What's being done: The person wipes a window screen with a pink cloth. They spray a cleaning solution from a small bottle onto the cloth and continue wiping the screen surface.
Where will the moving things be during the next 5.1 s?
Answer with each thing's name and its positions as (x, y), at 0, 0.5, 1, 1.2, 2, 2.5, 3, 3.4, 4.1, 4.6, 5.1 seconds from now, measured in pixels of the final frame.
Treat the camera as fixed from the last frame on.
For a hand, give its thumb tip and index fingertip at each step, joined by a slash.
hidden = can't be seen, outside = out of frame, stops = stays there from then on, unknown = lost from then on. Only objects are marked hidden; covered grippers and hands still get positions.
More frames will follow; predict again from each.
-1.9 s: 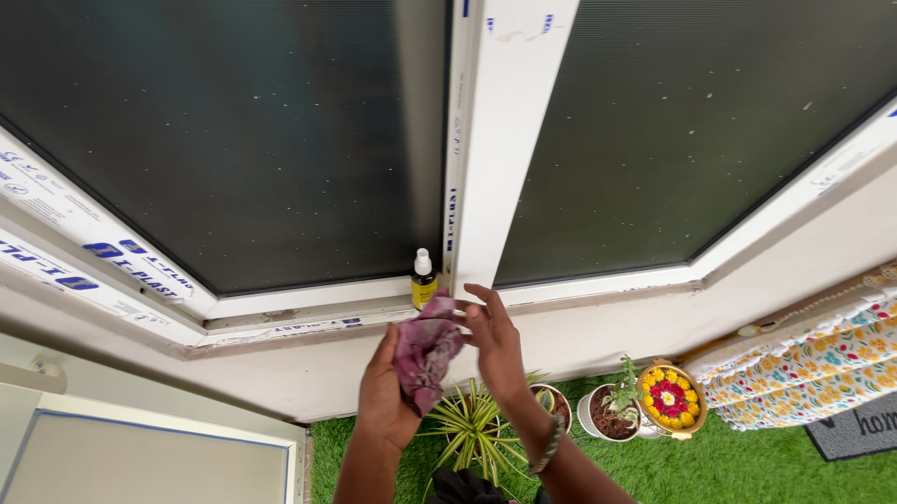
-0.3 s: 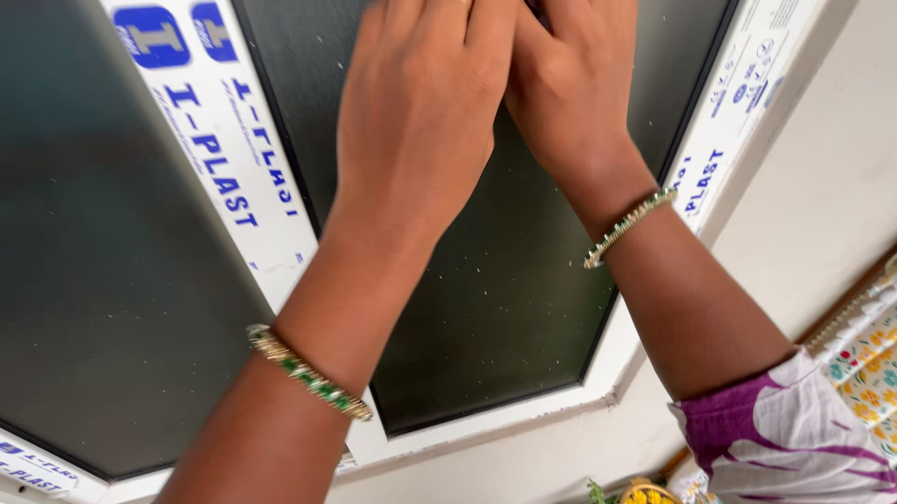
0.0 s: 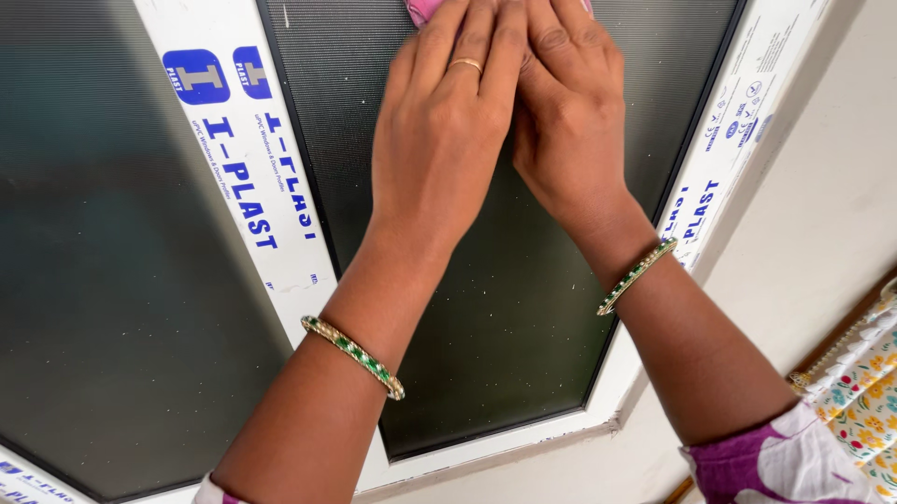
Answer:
pink cloth: (425, 10) (429, 31) (487, 125) (485, 157) outside outside outside (362, 140) (408, 26) outside outside
left hand: (483, 68)/outside (478, 95)/(494, 31) (478, 194)/(487, 141) (478, 221)/(485, 174) (432, 74)/outside unknown
right hand: (518, 71)/(497, 11) (494, 109)/(489, 48) (481, 195)/(489, 144) (482, 223)/(484, 175) (478, 73)/outside unknown

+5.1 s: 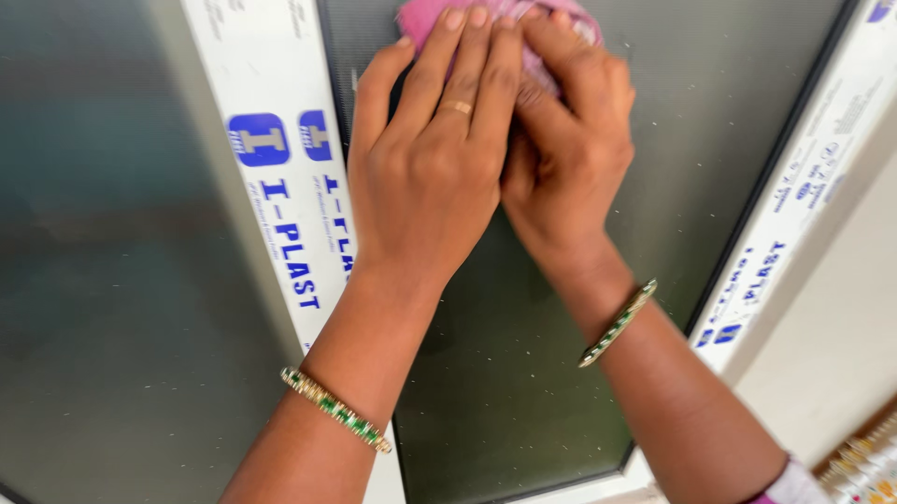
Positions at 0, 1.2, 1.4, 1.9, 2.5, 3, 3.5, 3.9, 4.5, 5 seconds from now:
pink cloth: (505, 22) (503, 330) (515, 195) (485, 159) (453, 121) (464, 314) (587, 79) (597, 46) (610, 7) (588, 226)
left hand: (473, 87)/(494, 33) (484, 375)/(494, 338) (480, 272)/(498, 222) outside (440, 180)/(441, 138) (449, 364)/(454, 325) (567, 164)/(575, 106) outside (592, 60)/(603, 19) (576, 276)/(584, 240)
right hand: (518, 99)/(503, 54) (531, 384)/(506, 355) (547, 270)/(520, 233) outside (465, 187)/(464, 152) (484, 354)/(469, 337) (606, 168)/(600, 137) outside (603, 72)/(606, 49) (592, 268)/(591, 251)

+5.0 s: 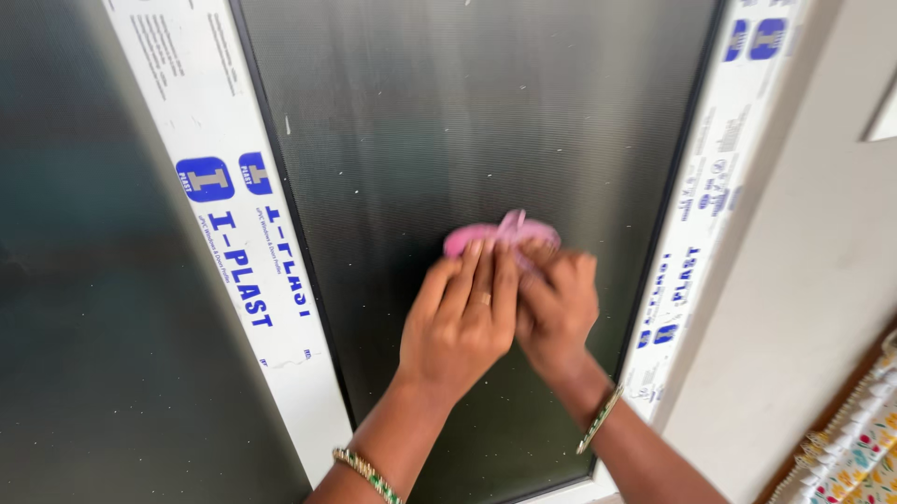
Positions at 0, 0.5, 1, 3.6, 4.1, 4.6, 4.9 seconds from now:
pink cloth: (505, 235) (524, 238) hidden hidden hidden (625, 106) (614, 164)
left hand: (494, 278)/(497, 246) (513, 277)/(518, 251) outside unknown
right hand: (516, 272)/(511, 256) (554, 289)/(531, 258) outside unknown

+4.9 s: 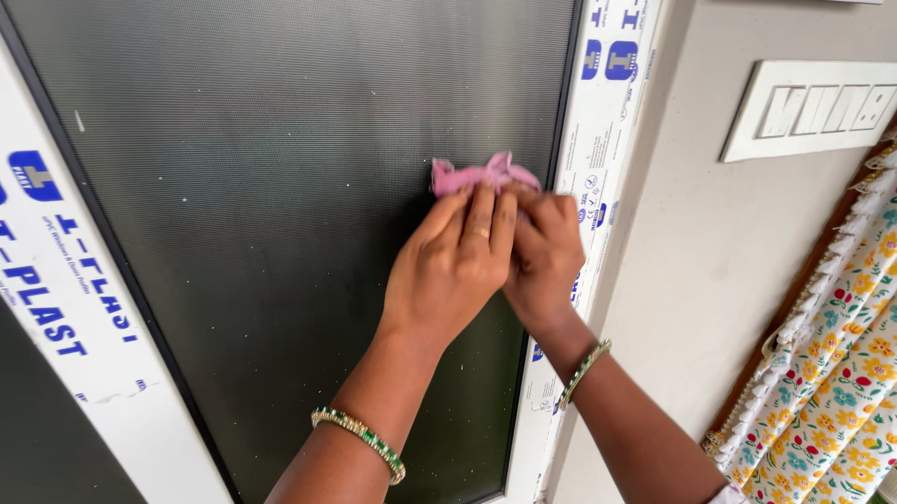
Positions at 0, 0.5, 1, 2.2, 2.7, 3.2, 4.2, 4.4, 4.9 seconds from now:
pink cloth: (485, 178) (534, 119) hidden (549, 185) (546, 56) (531, 96) (507, 165) outside outside
left hand: (486, 227)/(498, 187) (537, 156)/(543, 134) outside (540, 223)/(547, 203) (537, 120)/(557, 80) (503, 62)/(509, 53) (505, 208)/(519, 177) (503, 47)/(521, 16) outside
right hand: (495, 223)/(498, 205) (548, 180)/(548, 157) (626, 5)/(615, 7) (548, 227)/(551, 197) (602, 133)/(591, 110) (549, 55)/(545, 61) (537, 212)/(520, 189) (534, 82)/(525, 47) outside

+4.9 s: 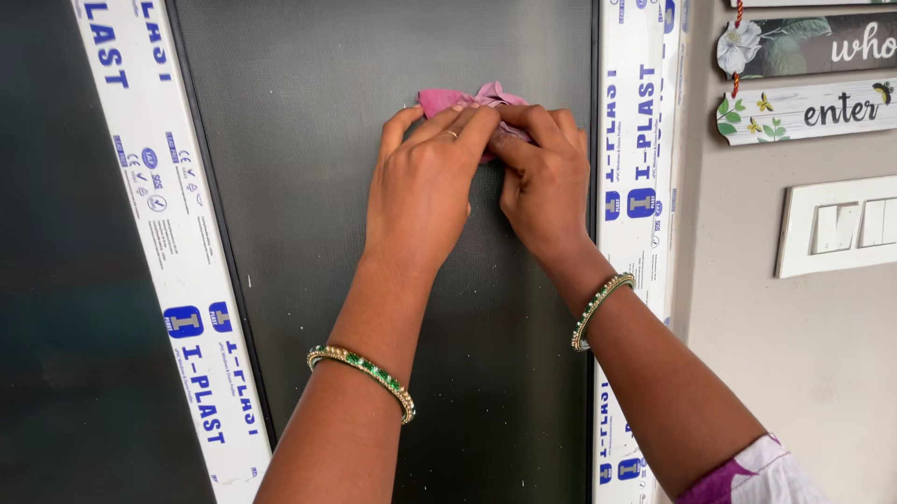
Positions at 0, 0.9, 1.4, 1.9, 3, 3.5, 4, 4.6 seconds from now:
pink cloth: (476, 106) (522, 340) (605, 168) (605, 64) (616, 254) (613, 325) (614, 117) (606, 218)
left hand: (459, 159)/(484, 115) (519, 385)/(528, 363) (613, 205)/(630, 182) (630, 92)/(645, 76) (624, 297)/(636, 274) (619, 363)/(626, 341) (617, 148)/(634, 134) (621, 248)/(629, 238)
right hand: (513, 152)/(483, 131) (552, 385)/(532, 360) (648, 230)/(631, 206) (664, 112)/(643, 105) (637, 290)/(635, 275) (638, 361)/(625, 341) (645, 152)/(633, 142) (624, 254)/(628, 234)

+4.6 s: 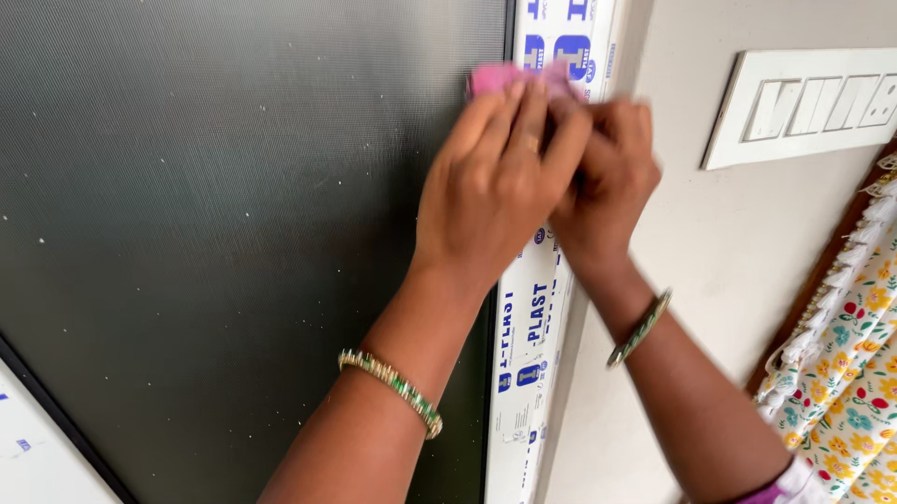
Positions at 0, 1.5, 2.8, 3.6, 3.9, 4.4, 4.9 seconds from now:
pink cloth: (526, 81) (516, 276) (507, 432) (452, 169) (457, 285) (459, 400) (463, 464)
left hand: (541, 124)/(554, 109) (528, 309)/(533, 294) (509, 469)/(513, 449) (451, 205)/(464, 199) (459, 324)/(469, 303) (459, 438)/(465, 417) outside/(464, 482)
right hand: (545, 138)/(553, 108) (524, 306)/(532, 294) (527, 473)/(516, 450) (488, 227)/(474, 211) (470, 326)/(472, 305) (469, 433)/(471, 415) (477, 500)/(473, 480)

